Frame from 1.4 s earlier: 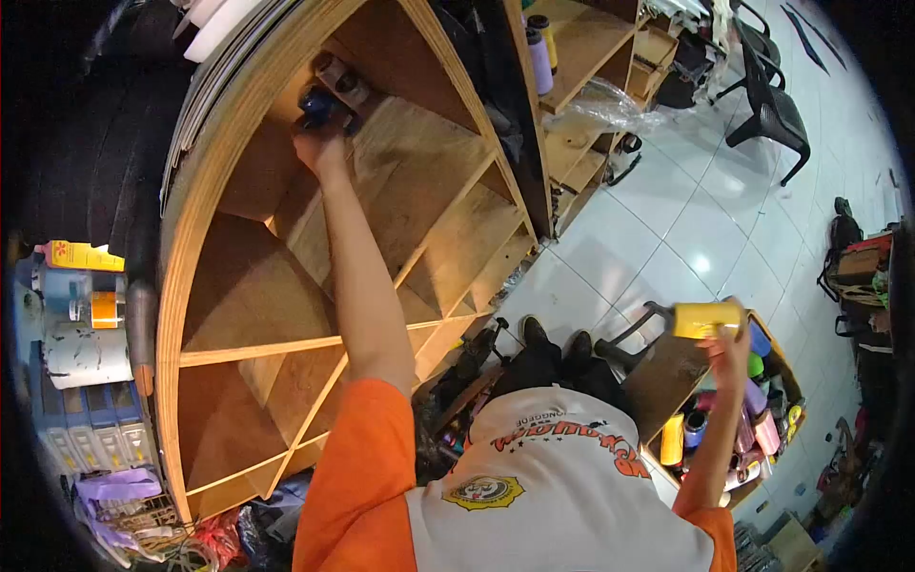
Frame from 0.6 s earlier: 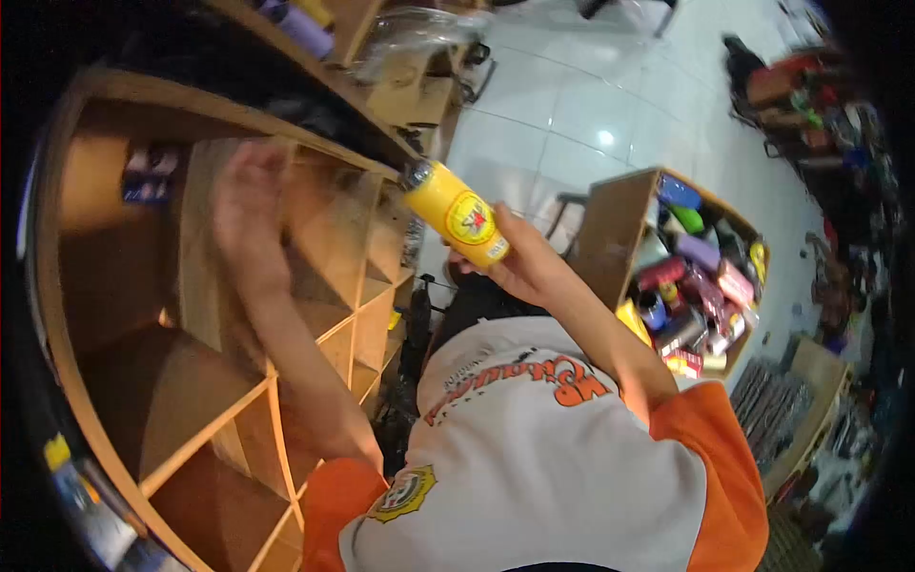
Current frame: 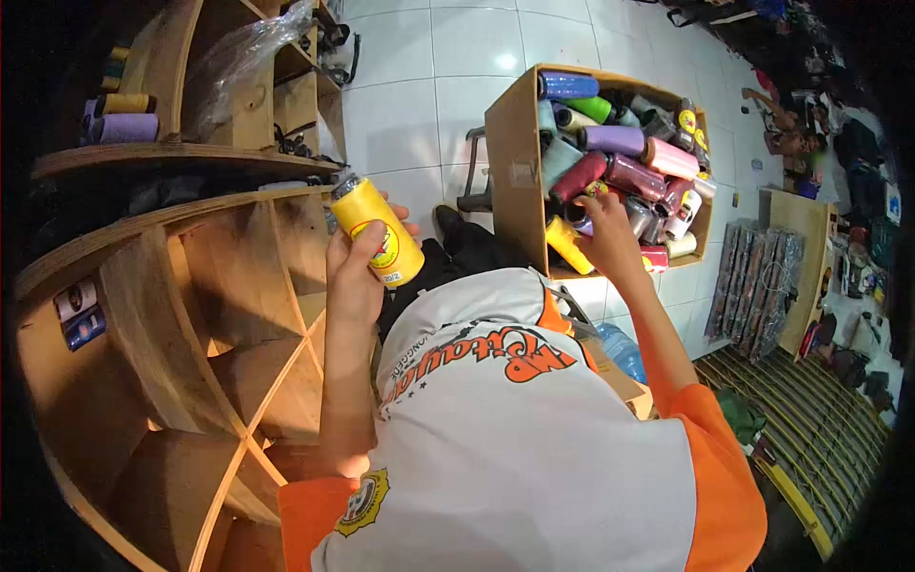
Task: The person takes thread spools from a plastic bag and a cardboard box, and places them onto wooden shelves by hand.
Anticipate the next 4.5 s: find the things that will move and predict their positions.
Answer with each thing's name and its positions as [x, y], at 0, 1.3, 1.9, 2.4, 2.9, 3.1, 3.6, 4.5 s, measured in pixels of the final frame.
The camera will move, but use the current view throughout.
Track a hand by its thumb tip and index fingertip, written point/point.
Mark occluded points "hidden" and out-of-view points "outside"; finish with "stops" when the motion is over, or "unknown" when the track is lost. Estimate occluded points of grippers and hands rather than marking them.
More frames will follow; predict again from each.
yellow thread spool: [376, 232] [293, 246] [228, 430] [256, 475] [265, 481] [266, 482] [269, 479] [272, 469]
yellow thread spool: [569, 246] [394, 231] [192, 375] [122, 389] [116, 394] [96, 399] [101, 395] hidden
dark blue thread spool: [580, 219] [367, 246] [253, 426] [287, 461] [295, 467] [299, 469] [302, 467] [309, 456]
left hand: [378, 224]/[383, 196] [386, 248]/[320, 197] [245, 439]/[223, 373] [284, 476]/[254, 412] [292, 480]/[263, 425] [296, 482]/[266, 430] [301, 478]/[272, 433] [304, 468]/[281, 421]
right hand: [577, 240]/[582, 201] [386, 251]/[365, 201] [197, 332]/[188, 317] [137, 373]/[108, 338] [145, 369]/[126, 340] [116, 375]/[99, 344] [126, 370]/[112, 344] [110, 349]/[98, 332]

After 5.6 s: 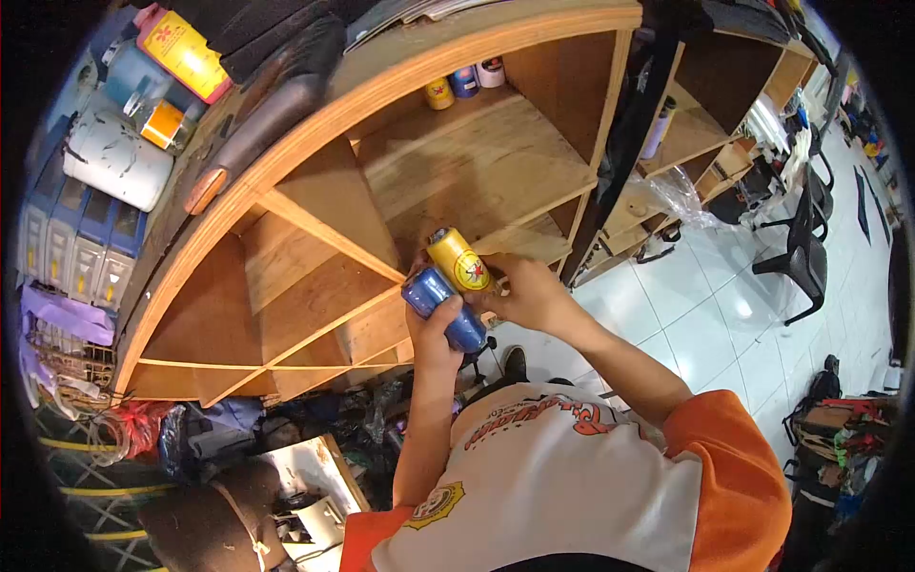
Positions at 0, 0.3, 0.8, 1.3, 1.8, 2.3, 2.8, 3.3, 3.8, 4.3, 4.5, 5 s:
yellow thread spool: [460, 265] [447, 174] [432, 140] [421, 116] [412, 98] stops
dark blue thread spool: [445, 310] [434, 314] [438, 344] [435, 342] [465, 266] [516, 235] [517, 220] [444, 153] [376, 114] [386, 112] stops
left hand: [455, 299]/[433, 258] [454, 308]/[413, 254] [460, 342]/[419, 292] [455, 338]/[419, 296] [432, 264]/[436, 230] [517, 287]/[497, 239] [523, 268]/[485, 234] [457, 174]/[426, 158] [398, 113]/[363, 111] [391, 118]/[365, 109] [555, 176]/[551, 156] [675, 429]/[689, 426]
right hand: [472, 299]/[481, 266] [452, 209]/[466, 177] [430, 99]/[444, 83] [418, 114]/[419, 102] [493, 309]/[486, 267] [544, 225]/[538, 180] [527, 247]/[510, 202] [449, 182]/[467, 128] [630, 353]/[631, 340] [692, 366]/[690, 360] [737, 427]/[735, 423] [651, 485]/[664, 503]

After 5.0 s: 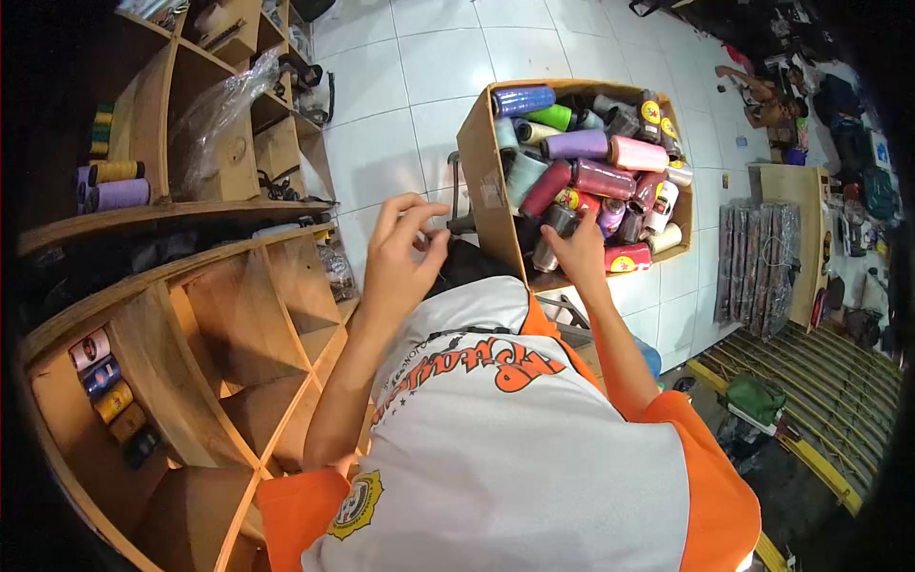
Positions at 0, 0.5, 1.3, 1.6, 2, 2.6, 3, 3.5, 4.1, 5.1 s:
grey thread spool: [555, 237] [500, 214] [385, 255] [370, 252] [373, 259] [403, 254] [346, 330] [287, 419] [311, 518] [313, 516]
pink thread spool: [638, 154] [638, 154] [632, 152] [632, 152] [628, 153] [617, 169] [371, 302] [295, 415] [340, 518] [346, 507]
maroon thread spool: [603, 180] [603, 180] [595, 177] [596, 180] [597, 179] [641, 148] [425, 402] [199, 382] [161, 468] [163, 489]
left hand: [440, 236]/[444, 212] [487, 233]/[465, 186] [356, 225]/[392, 205] [344, 222]/[378, 202] [348, 233]/[378, 213] [390, 220]/[419, 202] [347, 230]/[418, 211] [261, 397]/[282, 342] [331, 527]/[295, 468] [343, 520]/[304, 468]
right hand: [546, 228]/[583, 211] [526, 219]/[519, 202] [611, 198]/[612, 136] [604, 201]/[604, 161] [605, 202]/[604, 167] [643, 161]/[623, 145] [457, 400]/[398, 356] [219, 427]/[210, 390] [162, 485]/[131, 475] [145, 498]/[131, 496]

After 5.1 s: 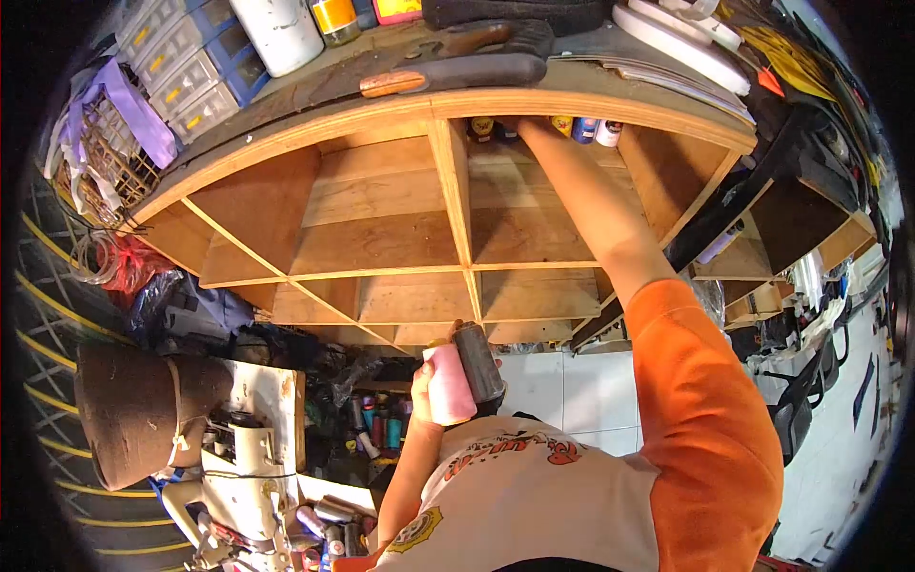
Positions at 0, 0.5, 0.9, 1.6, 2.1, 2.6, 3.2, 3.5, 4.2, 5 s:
grey thread spool: [479, 363] [487, 365] [506, 328] [571, 309] [560, 301] [620, 147] stops
pink thread spool: [449, 383] [456, 384] [479, 356] [514, 348] [520, 337] [508, 336] [509, 333] [555, 262] [599, 178] [590, 129]
left hand: [424, 365]/[476, 337] [434, 365]/[488, 339] [459, 332]/[489, 313] [510, 315]/[528, 294] [540, 329]/[530, 304] [527, 326]/[512, 295] [517, 325]/[510, 291] [546, 264]/[537, 207] [604, 200]/[582, 174] [591, 147]/[570, 132]
right hand: [481, 89]/[487, 70] [486, 103]/[493, 89] [516, 348]/[519, 318] [563, 336]/[559, 315] [551, 341]/[568, 305] [600, 157]/[623, 157] [606, 155]/[628, 154] [589, 222]/[598, 221] [611, 240]/[635, 216] [639, 432]/[642, 424]

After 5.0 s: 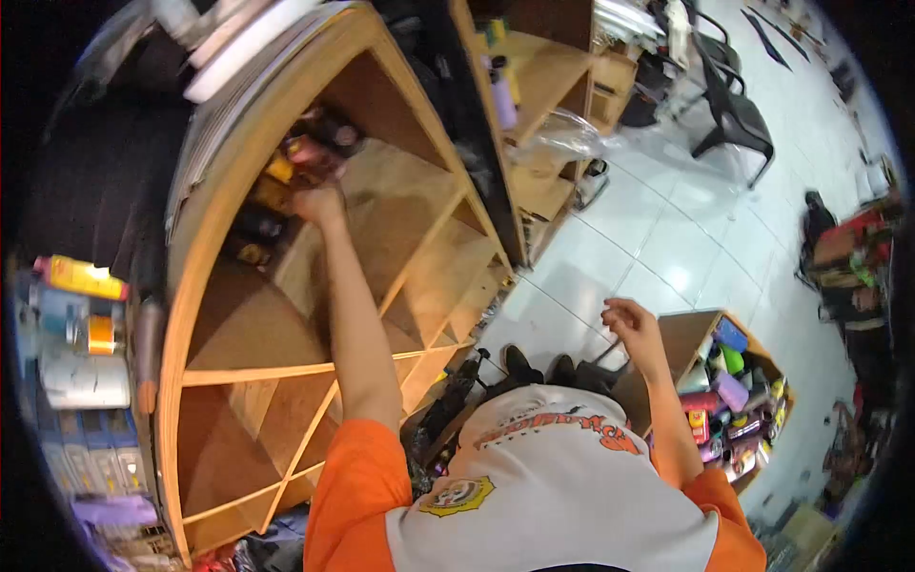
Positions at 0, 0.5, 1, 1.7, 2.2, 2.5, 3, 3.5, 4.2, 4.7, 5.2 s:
red thread spool: [696, 425] [696, 425] [704, 427] [663, 378] [632, 357] [667, 354] [644, 323] [639, 330] [630, 343] [608, 330] [481, 341]
white thread spool: hidden [746, 464] [746, 464] [747, 463] [739, 425] [727, 380] [664, 372] [627, 359] [598, 356] [567, 350] [434, 397]
maroon thread spool: hidden [752, 444] [752, 444] [742, 446] [762, 457] [734, 398] [647, 360] [674, 360] [624, 361] [598, 349] [465, 378]
dark brown thread spool: hidden [777, 397] [777, 397] [777, 397] [777, 397] [777, 397] [777, 397] [777, 397] [777, 390] [788, 351] [441, 235]
left hand: [327, 165]/[304, 173] [614, 315]/[626, 301] [671, 383]/[684, 375] [679, 384]/[678, 373] [648, 351]/[650, 347] [677, 336]/[683, 341] [595, 303]/[631, 318] [606, 315]/[649, 330] [575, 324]/[635, 318] [533, 323]/[604, 301] [381, 401]/[454, 328]
right hand: [609, 317]/[607, 305] [719, 415]/[726, 412] [700, 441]/[721, 432] [744, 437]/[761, 468] [753, 452]/[758, 451] [712, 414]/[732, 374] [629, 386]/[666, 338] [654, 378]/[688, 345] [774, 385]/[781, 390] [798, 364]/[789, 349] [451, 258]/[441, 218]

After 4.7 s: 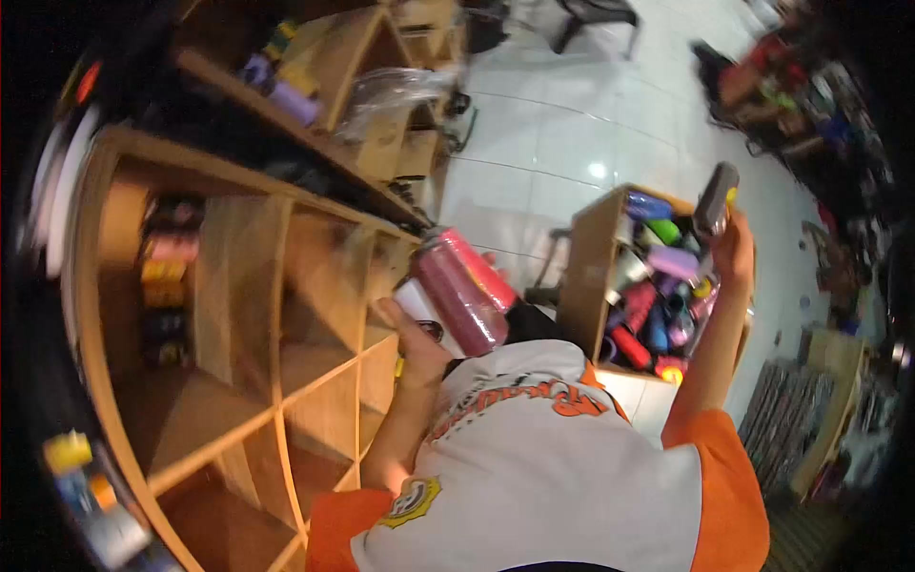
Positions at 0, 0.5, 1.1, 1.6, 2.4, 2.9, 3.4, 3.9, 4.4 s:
red thread spool: [475, 269] [340, 351] [326, 420] [319, 421] [307, 420] [299, 419] [301, 416] [295, 430] [303, 447]
white thread spool: [425, 313] [332, 412] [354, 466] [344, 467] [324, 445] [322, 444] [325, 448] [317, 462] [327, 475]
maroon thread spool: [459, 297] [333, 394] [333, 458] [320, 460] [280, 453] [276, 416] [282, 396] [208, 379] [166, 329]
dark brown thread spool: [716, 200] [238, 281] [171, 294] [169, 287] [153, 322] stops
left hand: [369, 306]/[454, 242] [296, 433]/[319, 340] [333, 505]/[310, 429] [325, 500]/[305, 424] [302, 472]/[288, 417] [301, 475]/[293, 417] [306, 482]/[286, 422] [296, 499]/[284, 415] [313, 518]/[291, 435]
right hand: [735, 210]/[718, 197] [264, 286]/[250, 252] [183, 297]/[167, 271] [182, 285]/[176, 262] [309, 449]/[279, 405] [284, 384]/[267, 365] [287, 376]/[289, 355] [228, 369]/[215, 338] [181, 321]/[163, 297]

